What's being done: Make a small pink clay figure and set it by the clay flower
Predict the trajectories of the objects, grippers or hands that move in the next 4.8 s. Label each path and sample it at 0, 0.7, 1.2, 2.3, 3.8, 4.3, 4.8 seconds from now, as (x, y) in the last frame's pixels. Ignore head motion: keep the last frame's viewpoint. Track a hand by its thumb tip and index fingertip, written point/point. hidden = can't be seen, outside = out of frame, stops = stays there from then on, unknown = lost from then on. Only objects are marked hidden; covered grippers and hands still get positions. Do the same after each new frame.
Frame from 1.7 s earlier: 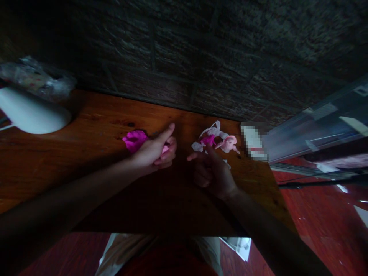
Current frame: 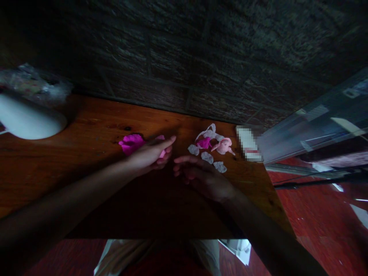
small pink clay piece: (162, 153) (157, 149) hidden hidden (180, 155) (186, 158) (182, 162)
small pink clay piece: hidden (192, 175) hidden (183, 175) (191, 159) (195, 150) (191, 157)
left hand: (181, 135)/(167, 153) (170, 120)/(168, 150) (174, 136)/(178, 142) (170, 121)/(154, 144) (185, 156)/(190, 147) (189, 167)/(191, 157) (188, 169)/(187, 162)
right hand: (184, 172)/(176, 162) (187, 160)/(182, 162) (184, 159)/(178, 161) (176, 177)/(170, 174) (192, 159)/(188, 154) (194, 155)/(194, 146) (188, 160)/(187, 155)

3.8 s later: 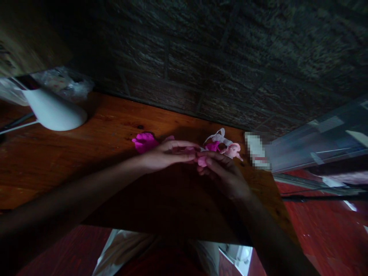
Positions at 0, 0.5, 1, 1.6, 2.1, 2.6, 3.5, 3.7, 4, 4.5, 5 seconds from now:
small pink clay piece: (202, 161) (205, 152) (200, 160) (201, 159) (206, 151) (213, 155) (199, 162) (201, 162) (201, 163) (202, 164) (203, 165)
left hand: (196, 157)/(200, 149) (198, 168)/(200, 159) (196, 170)/(196, 164) (199, 165)/(205, 150) (194, 121)/(195, 123) (221, 153)/(216, 158) (204, 162)/(211, 154) (205, 163)/(210, 149) (204, 163)/(208, 155) (206, 166)/(213, 154) (207, 168)/(206, 161)
right hand: (204, 162)/(199, 156) (205, 158)/(204, 148) (197, 162)/(196, 156) (202, 157)/(200, 153) (209, 150)/(205, 149) (205, 158)/(208, 151) (197, 167)/(192, 154) (201, 165)/(195, 152) (203, 164)/(195, 153) (198, 167)/(191, 158) (197, 170)/(198, 157)

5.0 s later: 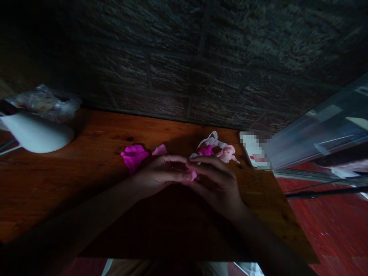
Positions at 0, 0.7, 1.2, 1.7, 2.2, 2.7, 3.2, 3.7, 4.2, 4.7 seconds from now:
small pink clay piece: (191, 175) (191, 168) (189, 169) (195, 176) (192, 173) (189, 171) (193, 182) (192, 176) (199, 172) (192, 172)
left hand: (196, 177)/(195, 170) (199, 176)/(201, 171) (198, 171)/(205, 171) (196, 175)/(201, 174) (199, 175)/(198, 172) (199, 179)/(200, 179) (197, 181)/(201, 173) (200, 179)/(202, 175) (198, 177)/(202, 170) (192, 173)/(197, 167)
right hand: (186, 181)/(184, 167) (190, 173)/(184, 163) (189, 172)/(187, 166) (185, 177)/(188, 173) (187, 176)/(181, 164) (183, 178)/(182, 172) (182, 186)/(181, 176) (184, 178)/(181, 169) (188, 177)/(189, 172) (189, 176)/(186, 166)

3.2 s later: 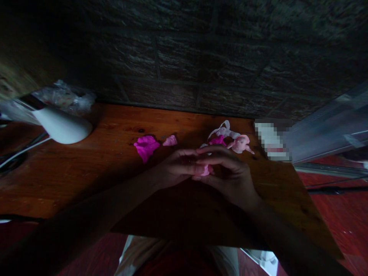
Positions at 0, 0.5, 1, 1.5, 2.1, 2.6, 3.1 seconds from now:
small pink clay piece: (205, 171) (204, 165) (211, 161) (204, 161) (205, 162) (204, 166) (207, 165)
left hand: (209, 170)/(213, 163) (213, 169)/(214, 165) (210, 166)/(214, 159) (204, 162)/(209, 156) (206, 159)/(213, 163) (209, 166)/(208, 163) (204, 157)/(206, 160)
right hand: (194, 175)/(193, 165) (196, 168)/(193, 158) (200, 167)/(201, 161) (200, 166)/(198, 155) (198, 166)/(198, 157) (195, 173)/(191, 156) (197, 168)/(197, 162)

